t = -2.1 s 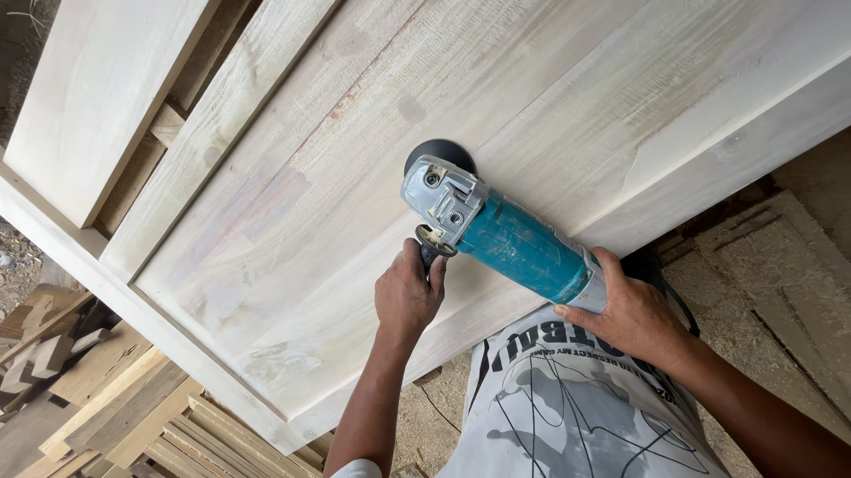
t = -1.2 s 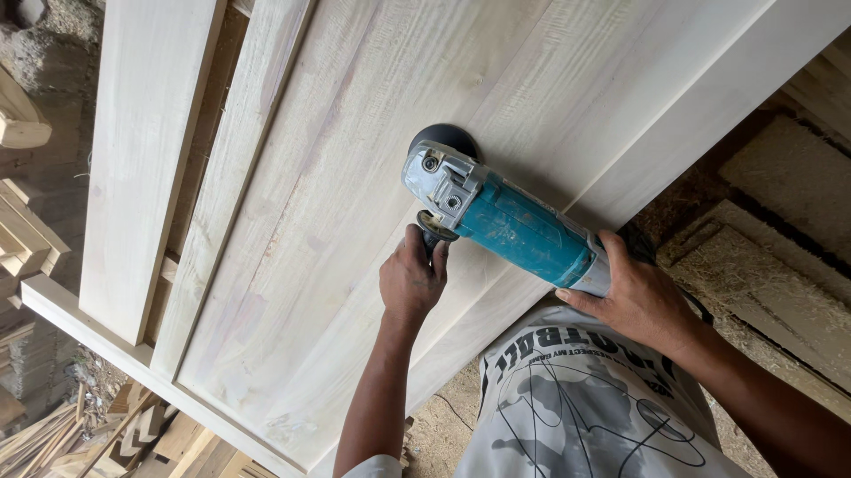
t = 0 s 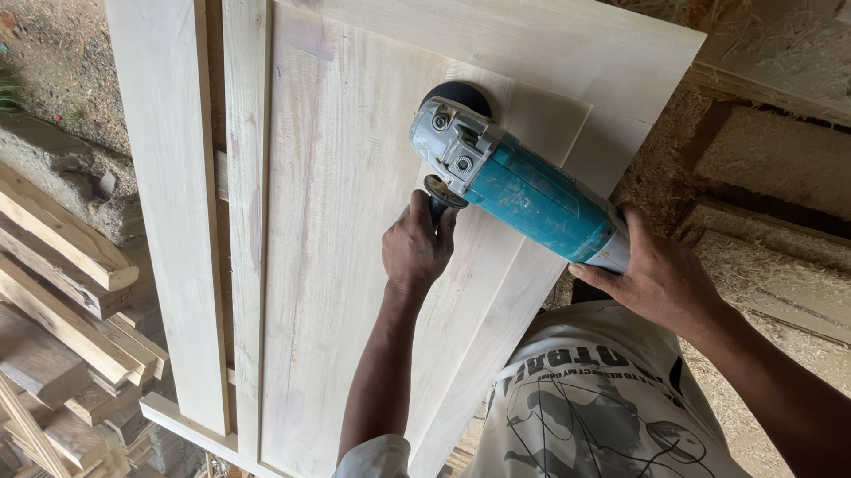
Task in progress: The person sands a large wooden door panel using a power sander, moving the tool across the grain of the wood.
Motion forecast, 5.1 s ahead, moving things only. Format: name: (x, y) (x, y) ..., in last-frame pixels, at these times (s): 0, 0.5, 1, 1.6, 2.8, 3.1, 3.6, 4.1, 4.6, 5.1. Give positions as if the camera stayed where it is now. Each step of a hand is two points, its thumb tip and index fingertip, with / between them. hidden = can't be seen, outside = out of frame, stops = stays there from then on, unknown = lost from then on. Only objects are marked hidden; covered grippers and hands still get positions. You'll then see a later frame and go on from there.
teal and silver power sander: (515, 185) (498, 163) (487, 181) (497, 194) (512, 197) (520, 200) (522, 198) (515, 227) (508, 280) (517, 265)
left hand: (456, 205)/(430, 212) (440, 187)/(415, 194) (432, 207)/(409, 216) (438, 216)/(414, 223) (452, 217)/(430, 220) (456, 220)/(435, 220) (463, 217)/(436, 219) (458, 244)/(434, 247) (453, 302)/(433, 300) (460, 286)/(436, 287)
right hand: (582, 271)/(622, 212) (565, 253)/(609, 194) (556, 271)/(596, 215) (562, 282)/(601, 224) (574, 284)/(612, 227) (577, 287)/(619, 231) (577, 289)/(618, 240) (573, 311)/(610, 254) (566, 355)/(608, 298) (580, 340)/(619, 282)

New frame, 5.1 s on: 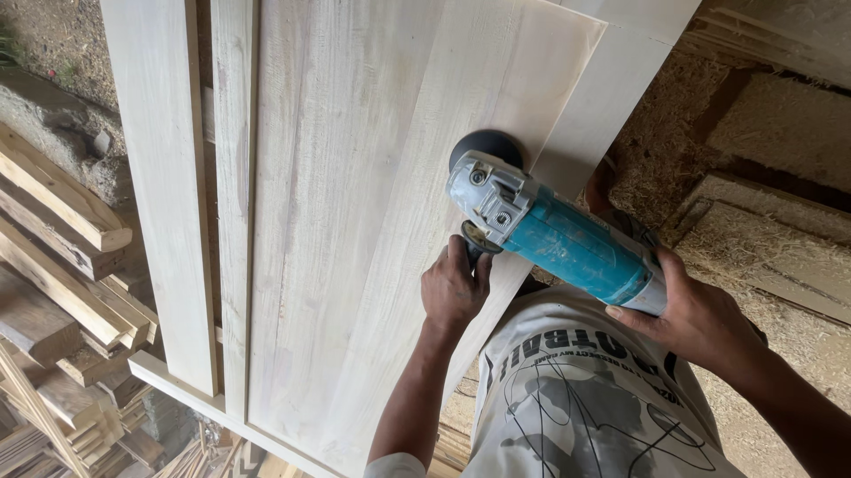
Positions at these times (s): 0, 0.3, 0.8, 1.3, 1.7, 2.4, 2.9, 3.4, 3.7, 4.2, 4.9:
teal and silver power sander: (549, 232) (564, 185) (545, 176) (572, 159) (560, 141) (511, 170) (531, 151) (469, 224) (479, 202) (516, 114) (470, 238)
left hand: (489, 254)/(464, 255) (499, 205)/(471, 208) (486, 203)/(462, 207) (505, 181)/(478, 183) (495, 165)/(467, 171) (455, 195)/(432, 202) (469, 174)/(441, 179) (426, 254)/(406, 259) (429, 233)/(408, 237) (455, 150)/(427, 160) (426, 268)/(408, 274)
right hand: (617, 311)/(660, 251) (628, 277)/(677, 222) (622, 261)/(661, 210) (640, 253)/(691, 199) (630, 235)/(681, 180) (586, 252)/(626, 189) (605, 241)/(650, 181) (543, 282)/(574, 212) (553, 264)/(592, 194) (595, 204)/(646, 140) (542, 295)/(571, 222)

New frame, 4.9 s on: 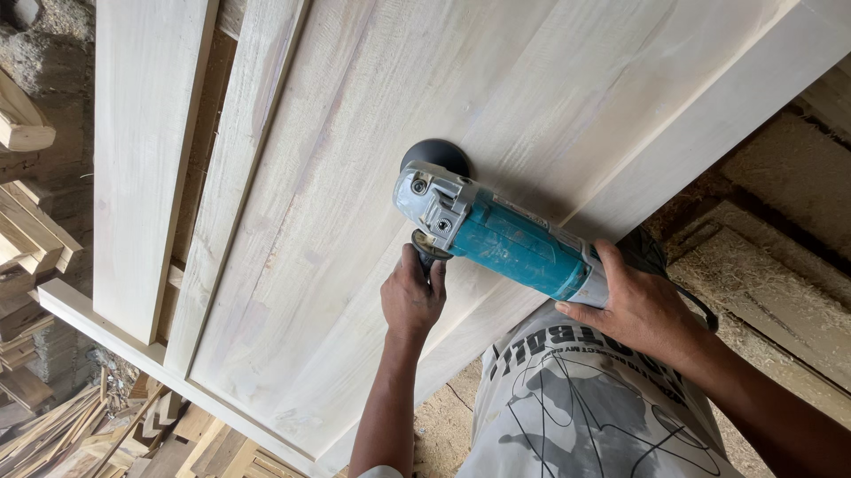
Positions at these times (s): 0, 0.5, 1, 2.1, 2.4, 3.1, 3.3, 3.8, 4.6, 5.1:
teal and silver power sander: (497, 236) (547, 243) (632, 216) (549, 270) (522, 305) (544, 313) (576, 299) (626, 250) (669, 185) (603, 268)
left hand: (442, 259)/(420, 262) (486, 261)/(462, 260) (567, 226)/(538, 221) (488, 290)/(462, 290) (466, 329)/(442, 330) (490, 335)/(469, 336) (518, 320)/(496, 320) (563, 267)/(534, 267) (600, 201)/(564, 200) (543, 286)/(515, 285)
right hand: (565, 309)/(601, 241) (607, 324)/(654, 262) (676, 309)/(725, 260) (605, 348)/(643, 286) (580, 379)/(612, 316) (601, 381)/(638, 319) (630, 376)/(673, 313) (675, 336)/(720, 278) (716, 290)/(767, 235) (662, 350)/(699, 290)

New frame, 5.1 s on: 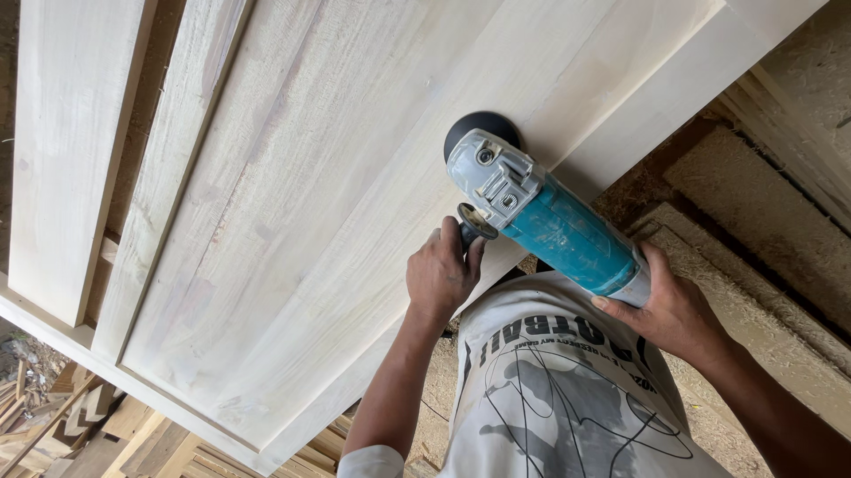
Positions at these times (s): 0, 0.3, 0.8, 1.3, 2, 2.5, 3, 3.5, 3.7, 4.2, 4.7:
teal and silver power sander: (547, 219) (536, 242) (559, 229) (586, 213) (630, 162) (610, 186) (579, 216) (571, 242) (562, 259) (530, 292) (494, 320)
left hand: (483, 237)/(455, 237) (475, 267)/(448, 269) (495, 250)/(467, 251) (524, 228)/(495, 228) (561, 173)/(528, 171) (542, 200)/(510, 198) (514, 231)/(485, 231) (507, 261)/(478, 259) (501, 281)/(473, 278) (472, 317)/(447, 317) (441, 352)/(419, 355)
right hand: (603, 302)/(641, 243) (592, 324)/(633, 263) (613, 315)/(658, 256) (632, 301)/(680, 248) (668, 266)/(715, 218) (648, 284)/(695, 234) (621, 308)/(666, 254) (617, 328)/(656, 274) (610, 342)/(648, 286) (583, 365)/(616, 308) (551, 382)/(584, 322)

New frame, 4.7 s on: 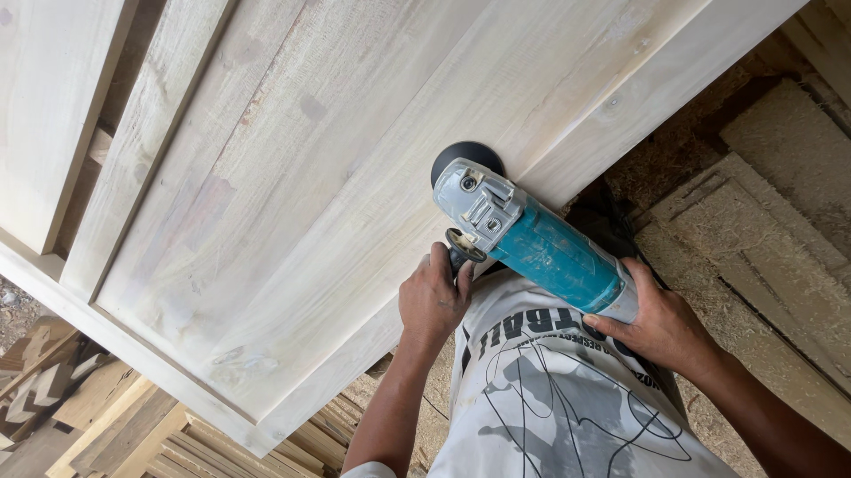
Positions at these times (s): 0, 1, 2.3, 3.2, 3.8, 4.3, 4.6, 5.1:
teal and silver power sander: (533, 239) (627, 160) (641, 63) (685, 76) (785, 77) (466, 157) (427, 161) (531, 71)
left hand: (471, 262)/(444, 266) (564, 163)/(530, 163) (571, 63)/(533, 69) (616, 72)/(577, 70) (679, 61)/(634, 58) (408, 190)/(388, 200) (383, 202)/(361, 214) (469, 103)/(437, 113)
right hand: (588, 320)/(627, 261) (668, 258)/(712, 208) (684, 172)/(722, 130) (712, 198)/(758, 154) (784, 205)/(841, 179) (544, 222)/(575, 159) (508, 219)/(529, 148) (606, 157)/(643, 89)

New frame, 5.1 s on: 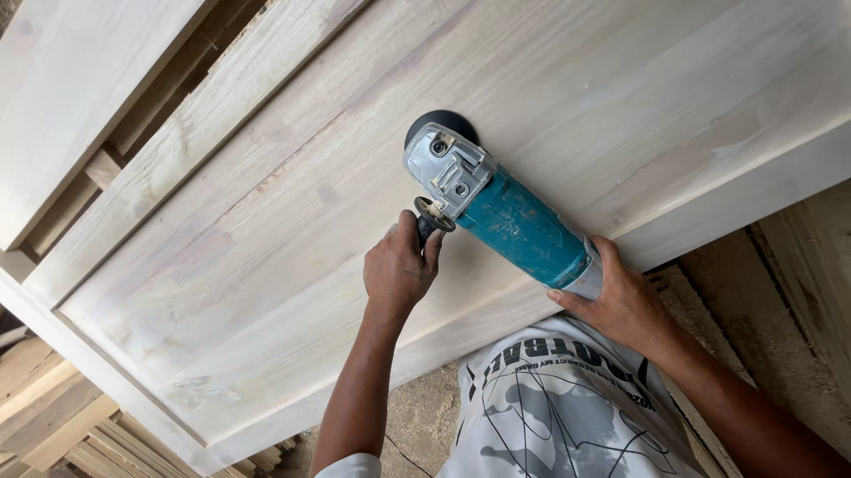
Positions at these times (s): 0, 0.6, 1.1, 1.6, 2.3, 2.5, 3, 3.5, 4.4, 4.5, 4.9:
teal and silver power sander: (500, 208) (631, 110) (695, 42) (683, 8) outside outside outside outside outside outside outside
left hand: (443, 229)/(413, 232) (568, 114)/(534, 110) (627, 40)/(593, 30) (617, 10)/(581, 3) outside outside outside outside outside outside outside
right hand: (555, 295)/(592, 236) (662, 222)/(700, 183) (719, 167)/(757, 137) (717, 133)/(760, 98) (677, 96)/(718, 58) (656, 89)/(699, 50) (605, 58)/(647, 27) (600, 39)/(642, 9) (606, 31)/(647, 2) (601, 21)/outside (592, 42)/(632, 7)

